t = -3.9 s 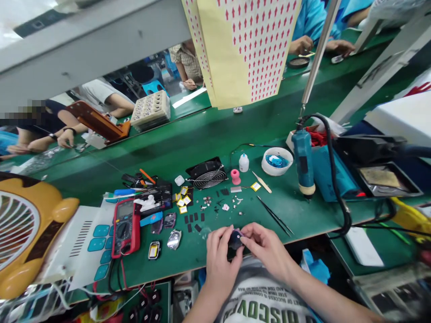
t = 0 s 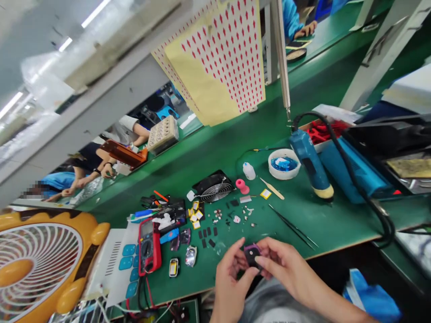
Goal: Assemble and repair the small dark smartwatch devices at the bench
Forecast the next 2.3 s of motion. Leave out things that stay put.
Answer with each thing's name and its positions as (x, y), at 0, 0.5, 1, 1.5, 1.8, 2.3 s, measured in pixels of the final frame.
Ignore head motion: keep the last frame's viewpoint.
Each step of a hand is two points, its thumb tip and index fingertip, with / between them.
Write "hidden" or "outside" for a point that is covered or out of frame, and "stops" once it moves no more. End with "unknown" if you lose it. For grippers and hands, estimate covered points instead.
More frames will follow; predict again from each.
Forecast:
purple and black smartwatch body: (252, 256) (254, 259) (253, 258) (250, 255) (247, 258) (253, 264)
left hand: (256, 266)/(245, 241) (262, 271)/(252, 245) (258, 271)/(252, 243) (260, 270)/(247, 245) (245, 273)/(244, 247) (260, 283)/(248, 252)
right hand: (249, 257)/(252, 261) (251, 260)/(252, 267) (253, 258)/(254, 266) (262, 258)/(250, 254) (263, 270)/(247, 249) (264, 255)/(260, 257)

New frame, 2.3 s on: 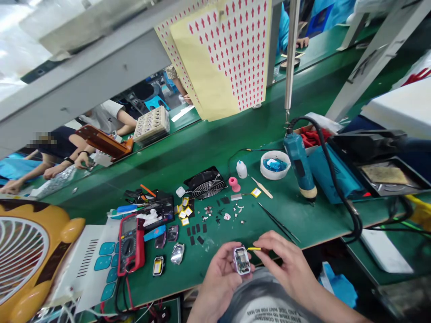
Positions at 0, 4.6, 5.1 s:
left hand: (247, 278)/(236, 249) (246, 272)/(240, 251) (244, 273)/(244, 258)
right hand: (253, 251)/(248, 253) (251, 259)/(245, 260) (246, 264)/(246, 265)

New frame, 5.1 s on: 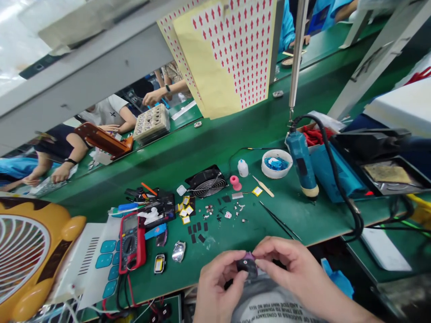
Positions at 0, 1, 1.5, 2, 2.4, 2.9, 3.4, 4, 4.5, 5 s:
purple and black smartwatch body: (246, 265) (250, 270) (250, 265) (254, 275) (251, 268) (244, 251) (246, 250) (244, 253) (243, 256) (245, 259)
left hand: (246, 271)/(245, 256) (247, 273)/(250, 265) (252, 273)/(250, 264) (252, 288)/(241, 271) (255, 282)/(246, 260) (238, 258)/(247, 251) (242, 256)/(251, 247) (241, 259)/(248, 254) (250, 266)/(235, 244) (249, 271)/(239, 245)
right hand: (248, 262)/(248, 263) (254, 276)/(258, 274) (263, 269)/(249, 274) (262, 282)/(265, 285) (254, 269)/(242, 260) (252, 247)/(236, 258) (256, 247)/(246, 260) (253, 253)/(242, 260) (256, 256)/(239, 255) (254, 255)/(249, 261)

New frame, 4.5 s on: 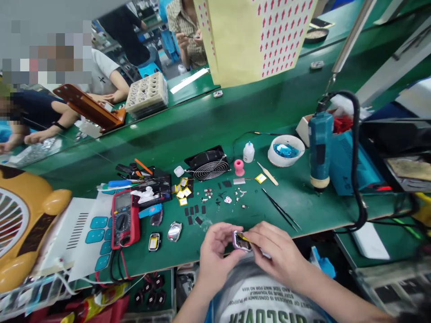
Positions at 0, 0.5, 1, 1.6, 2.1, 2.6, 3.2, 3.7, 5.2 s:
purple and black smartwatch body: (242, 240) (245, 244) (244, 250) (243, 254) (244, 257) (245, 257) (248, 260) (248, 260) (242, 233)
left hand: (247, 249)/(233, 228) (249, 256)/(238, 230) (244, 257)/(239, 232) (236, 257)/(240, 232) (237, 261)/(240, 238) (239, 260)/(242, 238) (243, 268)/(243, 242) (246, 273)/(243, 243) (240, 231)/(245, 228)
right hand: (255, 241)/(238, 240) (254, 240)/(250, 247) (265, 250)/(256, 251) (267, 264)/(257, 266) unknown

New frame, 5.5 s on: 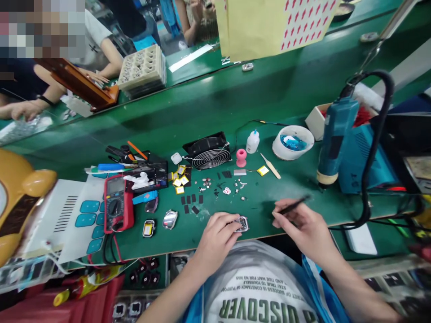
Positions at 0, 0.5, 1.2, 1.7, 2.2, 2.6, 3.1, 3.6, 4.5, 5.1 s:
black tweezers: (293, 206) (271, 238) (270, 243) (275, 241) (274, 248) (273, 247) (269, 226) (262, 205) (275, 226) (279, 251)
left hand: (235, 228)/(243, 229) (240, 231)/(245, 231) (237, 229)/(234, 239) (239, 230)/(236, 238) (239, 229)/(235, 239) (240, 229)/(236, 238) (242, 230)/(239, 234) (238, 229)/(237, 233) stops
right hand: (271, 208)/(272, 213) (251, 229)/(245, 235) (254, 233)/(242, 237) (255, 230)/(245, 237) (258, 236)/(244, 237) (257, 236)/(241, 235) (250, 226)/(247, 232) (244, 216)/(247, 222) (250, 224)/(249, 231) (254, 242)/(243, 241)

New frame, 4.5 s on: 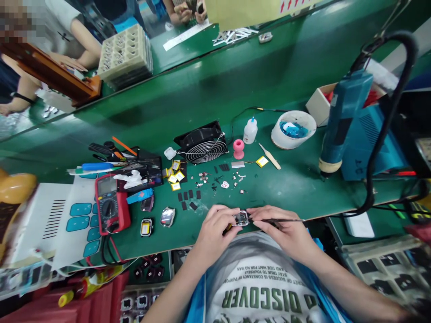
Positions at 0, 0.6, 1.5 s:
black tweezers: (276, 221) (282, 246) (276, 220)
right hand: (250, 219)/(249, 225) (255, 235)/(243, 236) (250, 221)/(250, 228)

